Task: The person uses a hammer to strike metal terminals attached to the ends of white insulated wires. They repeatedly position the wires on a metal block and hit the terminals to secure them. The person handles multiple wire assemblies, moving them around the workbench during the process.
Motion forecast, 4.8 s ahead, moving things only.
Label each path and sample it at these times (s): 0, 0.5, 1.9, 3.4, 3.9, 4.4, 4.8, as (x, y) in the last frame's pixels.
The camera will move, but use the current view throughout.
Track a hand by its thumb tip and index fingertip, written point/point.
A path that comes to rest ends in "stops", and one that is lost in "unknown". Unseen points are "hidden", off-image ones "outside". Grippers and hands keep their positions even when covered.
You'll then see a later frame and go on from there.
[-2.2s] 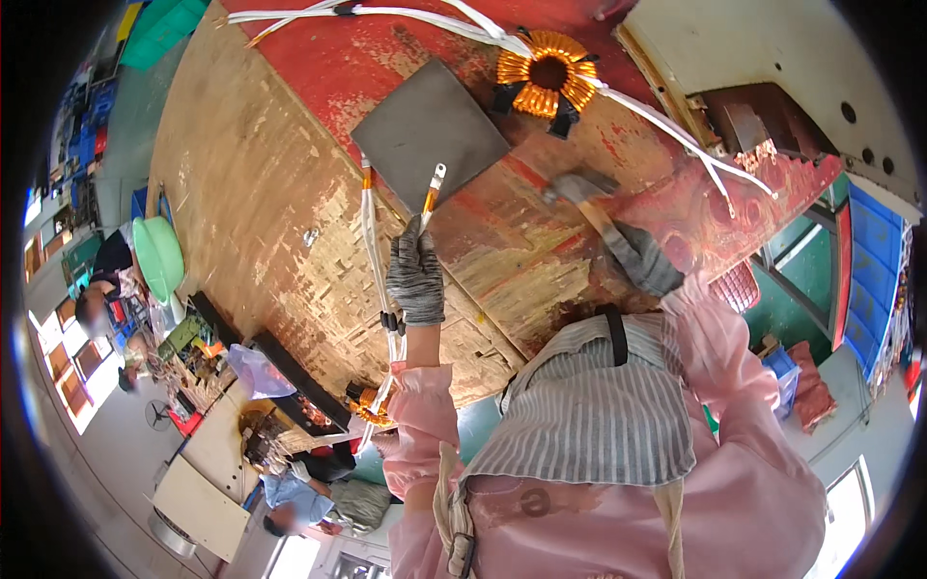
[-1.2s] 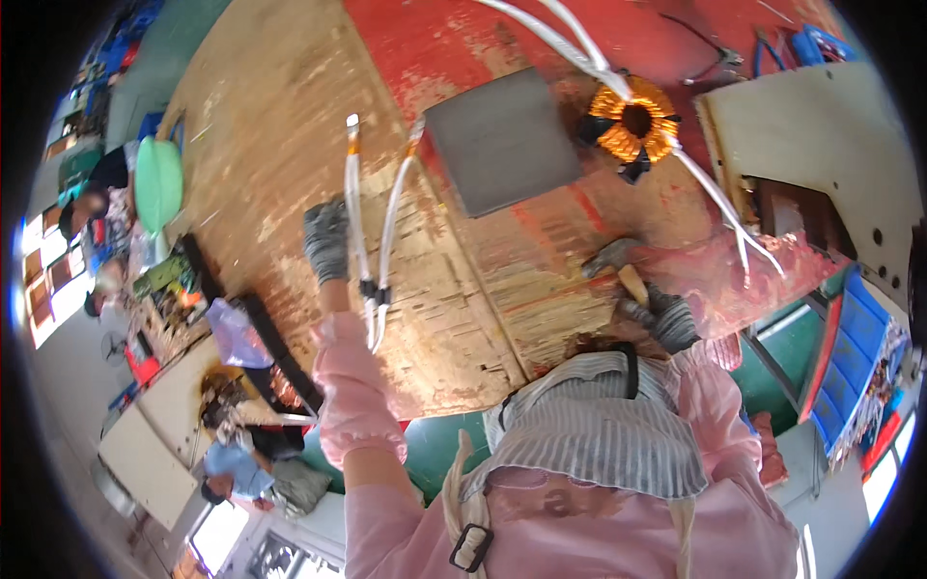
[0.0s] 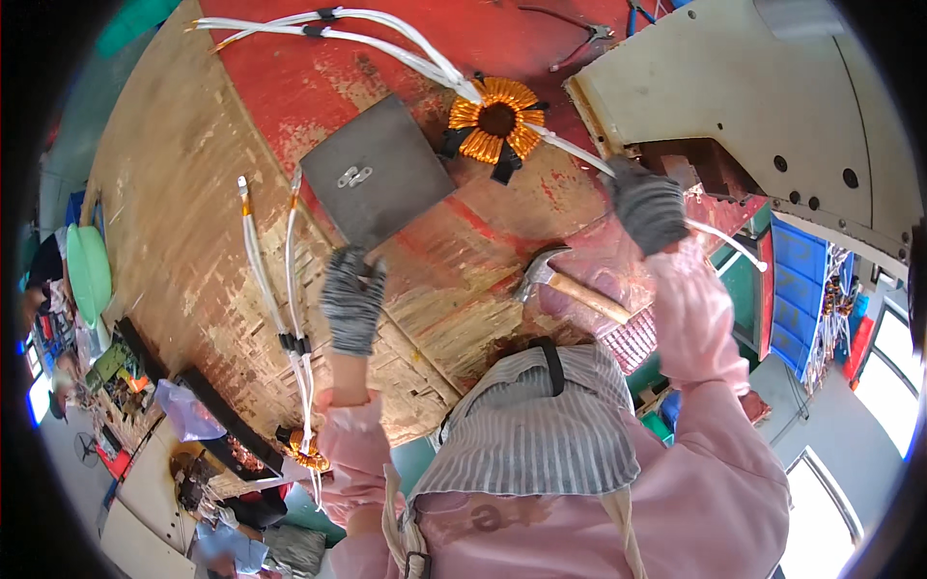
copper coil with white wires: (304, 449) (304, 449) (304, 449) (300, 440) (240, 369) (223, 356) (223, 356)
copper coil with white wires: (497, 120) (527, 241) (413, 305) (379, 402) (363, 412) (368, 417) (366, 409)
left hand: (381, 265)/(366, 245) (515, 266)/(555, 249) (429, 435)/(419, 402) (308, 392)/(301, 391) (200, 302)/(191, 296) (425, 405)/(386, 373) (426, 390)/(391, 347)
right hand: (612, 179)/(615, 175) (612, 251)/(605, 269) (493, 243)/(465, 211) (475, 284)/(474, 286) (470, 284)/(467, 282) (483, 270)/(480, 252) (480, 270)/(471, 262)

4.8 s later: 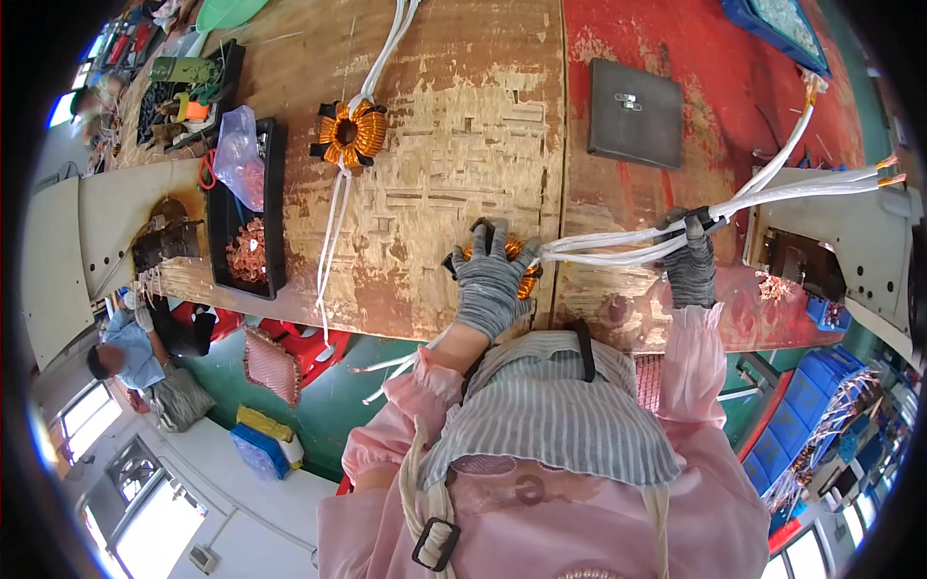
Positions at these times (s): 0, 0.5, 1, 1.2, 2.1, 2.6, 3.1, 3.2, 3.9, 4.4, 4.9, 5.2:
copper coil with white wires: (507, 268) (456, 264) (362, 261) (371, 252) (416, 221) (473, 200) (515, 236) (509, 244) (528, 232) (539, 221) (546, 235) (547, 233)
small silver terminal lug: (633, 106) (633, 106) (633, 106) (633, 106) (615, 106) (670, 149) (718, 196) (718, 196) (718, 196) (710, 213) (702, 230) (703, 232)
left hand: (527, 303)/(533, 243) (469, 288)/(483, 250) (407, 278)/(412, 225) (586, 262)/(593, 218) (659, 247)/(662, 235) (680, 240)/(687, 232) (679, 243)/(685, 225) (677, 253)/(683, 237) (679, 240)/(682, 232) (679, 225)/(678, 217) (682, 230)/(682, 222) (685, 233)/(685, 225)
right hand: (693, 220)/(676, 215) (645, 238)/(633, 228) (560, 226)/(547, 220) (573, 243)/(561, 240) (621, 114)/(612, 101) (680, 147)/(682, 140) (682, 256)/(680, 232) (680, 264)/(680, 251) (701, 226)/(694, 222) (702, 225)/(698, 215) (700, 236)/(689, 228) (703, 232)/(689, 229)

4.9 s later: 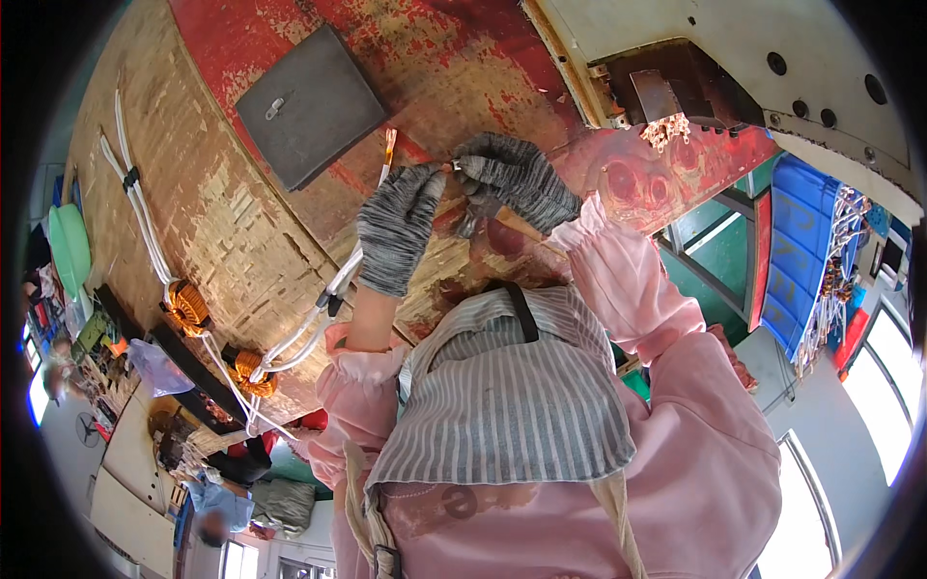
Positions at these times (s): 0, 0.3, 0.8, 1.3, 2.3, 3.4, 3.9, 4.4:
copper coil with white wires: (255, 372) (254, 371) (255, 362) (251, 361) (234, 360) (233, 324) (231, 312) (234, 325)
small silver terminal lug: (458, 165) (458, 168) (467, 168) (457, 178) (350, 97) (337, 98) (336, 100) (344, 95)
left hand: (437, 182)/(435, 170) (442, 183)/(440, 170) (454, 185)/(451, 168) (414, 229)/(404, 201) (331, 183)/(327, 153) (324, 197)/(318, 173) stops
right hand: (471, 165)/(459, 161) (470, 159)/(459, 162) (477, 165)/(466, 166) (470, 175)/(456, 170) (355, 81)/(340, 72) (356, 100)/(334, 89) (352, 99)/(336, 93) (457, 126)/(444, 108)

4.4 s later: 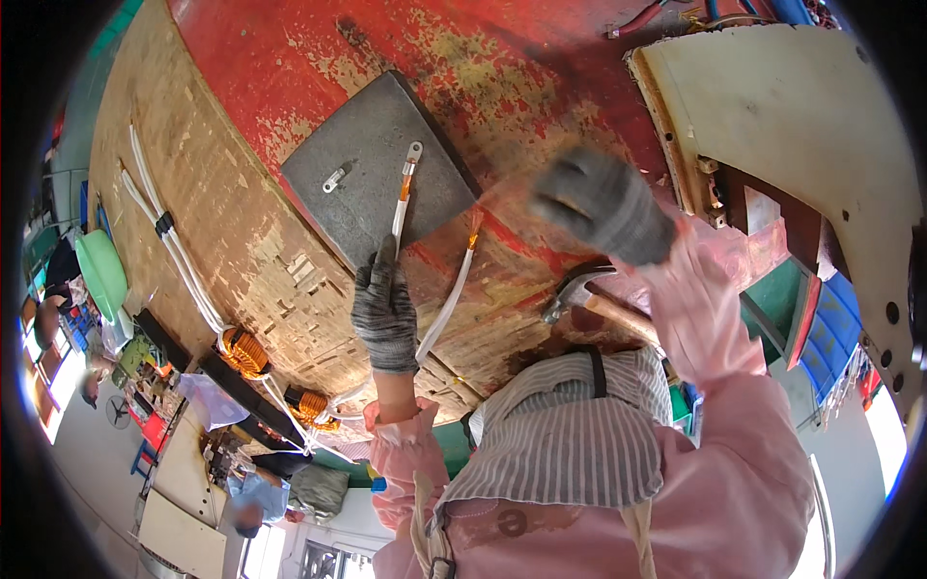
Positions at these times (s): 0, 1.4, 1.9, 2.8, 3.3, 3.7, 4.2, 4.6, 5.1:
claw hammer with wooden handle: (603, 307) (422, 223) (435, 214) (443, 181) (418, 192) (418, 186) (444, 187) (421, 196) (424, 211)
copper coil with white wires: (314, 410) (328, 431) (327, 434) (329, 426) (328, 440) (327, 443) (328, 427) stops
small silver terminal lug: (413, 155) (409, 144) (402, 145) (414, 135) (397, 145) (394, 143) (413, 135) (404, 140) (401, 140)
left hand: (394, 272)/(386, 242) (385, 256)/(381, 225) (379, 258)/(373, 228) (381, 253)/(374, 223) (380, 254)/(373, 223) (375, 256)/(371, 225) (382, 249)/(374, 220) (381, 253)/(375, 221) (373, 254)/(363, 226)
right hand: (553, 216)/(541, 196) (473, 267)/(487, 225) (469, 259)/(482, 226) (481, 239)/(500, 221) (485, 241)/(505, 220) (483, 235)/(505, 211) (476, 239)/(489, 221) (468, 242)/(487, 223) (466, 252)/(483, 229)

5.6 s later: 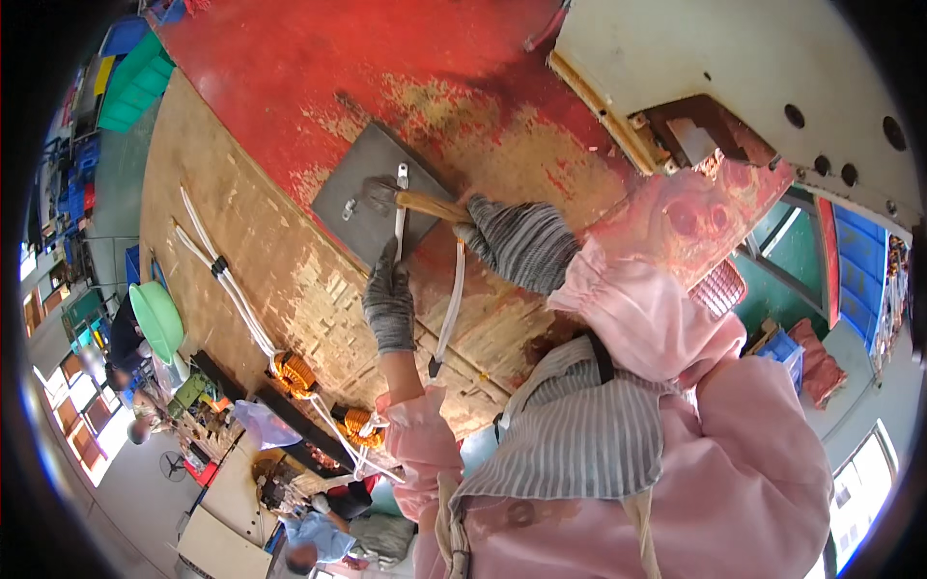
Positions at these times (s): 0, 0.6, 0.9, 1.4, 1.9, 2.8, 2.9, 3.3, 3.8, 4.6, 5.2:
claw hammer with wooden handle: (424, 204) (507, 154) (509, 191) (475, 196) (448, 192) (553, 245) (574, 292) stops
copper coil with white wires: (362, 427) (355, 431) (354, 441) (355, 433) (350, 434) (348, 439) (353, 436) (345, 422) (347, 431) (363, 429) (368, 437)
small silver terminal lug: (403, 175) (407, 177) (415, 187) (418, 177) (416, 175) (263, 209) (305, 188) hidden hidden (378, 173) (378, 173)
small silver terminal lug: (349, 208) (349, 208) (349, 208) (349, 208) (349, 208) (349, 208) (349, 208) (349, 208) (349, 208) (520, 245) (526, 211)
left hand: (398, 269)/(392, 248) (406, 266)/(395, 244) (410, 279)/(397, 258) (411, 262)/(401, 245) (412, 261)/(399, 247) (315, 274)/(293, 266) (321, 265)/(297, 259) (474, 278)/(456, 262) (473, 258)/(460, 247) (491, 267)/(500, 259) (508, 276)/(506, 257)
right hand: (466, 232)/(482, 218) (540, 187)/(544, 184) (547, 226)/(552, 207) (523, 216)/(533, 193) (507, 205)/(516, 190) (594, 257)/(605, 260) (594, 259)/(602, 249) (375, 204)/(366, 200) (385, 192)/(382, 183) (532, 246)/(521, 238) (532, 193)/(529, 174)

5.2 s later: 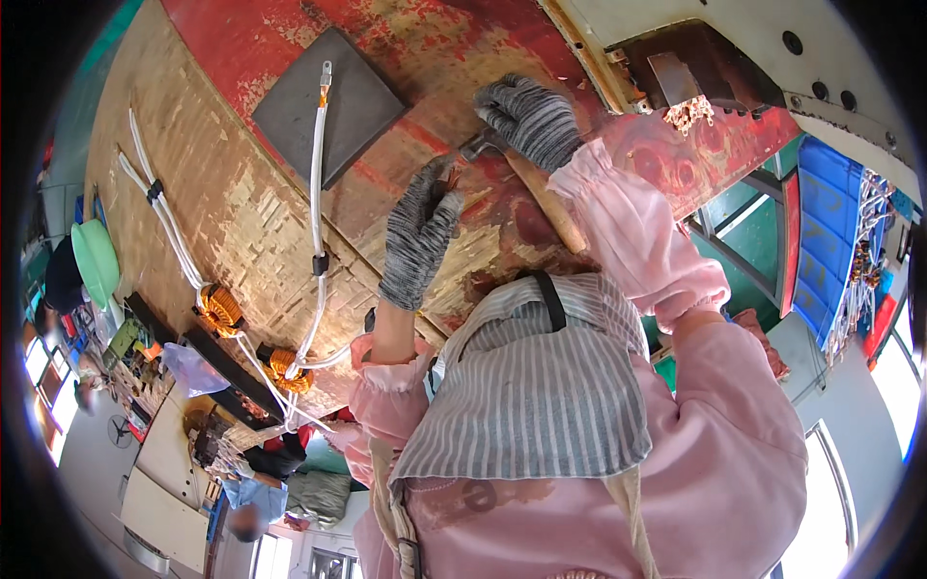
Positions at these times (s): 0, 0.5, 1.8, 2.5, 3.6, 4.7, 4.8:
copper coil with white wires: (288, 371) (288, 367) (295, 354) (297, 359) (296, 350) (272, 348) (269, 347)
small silver terminal lug: (326, 74) (326, 74) (326, 74) (326, 74) (326, 74) (288, 75) (287, 78)
small silver terminal lug: (480, 124) (489, 98) (486, 159) (483, 175) (488, 185) (344, 106) (350, 100)
left hand: (453, 191)/(453, 173) (478, 223)/(481, 210) (463, 184)/(464, 173) (469, 190)/(468, 175) (466, 205)/(473, 197) (327, 165)/(317, 142) (326, 164)/(315, 149)
right hand: (489, 111)/(487, 93) (495, 214)/(490, 200) (505, 162)/(492, 157) (499, 167)/(490, 171) (498, 187)/(488, 176) (357, 107)/(354, 92) (358, 104)/(351, 91)

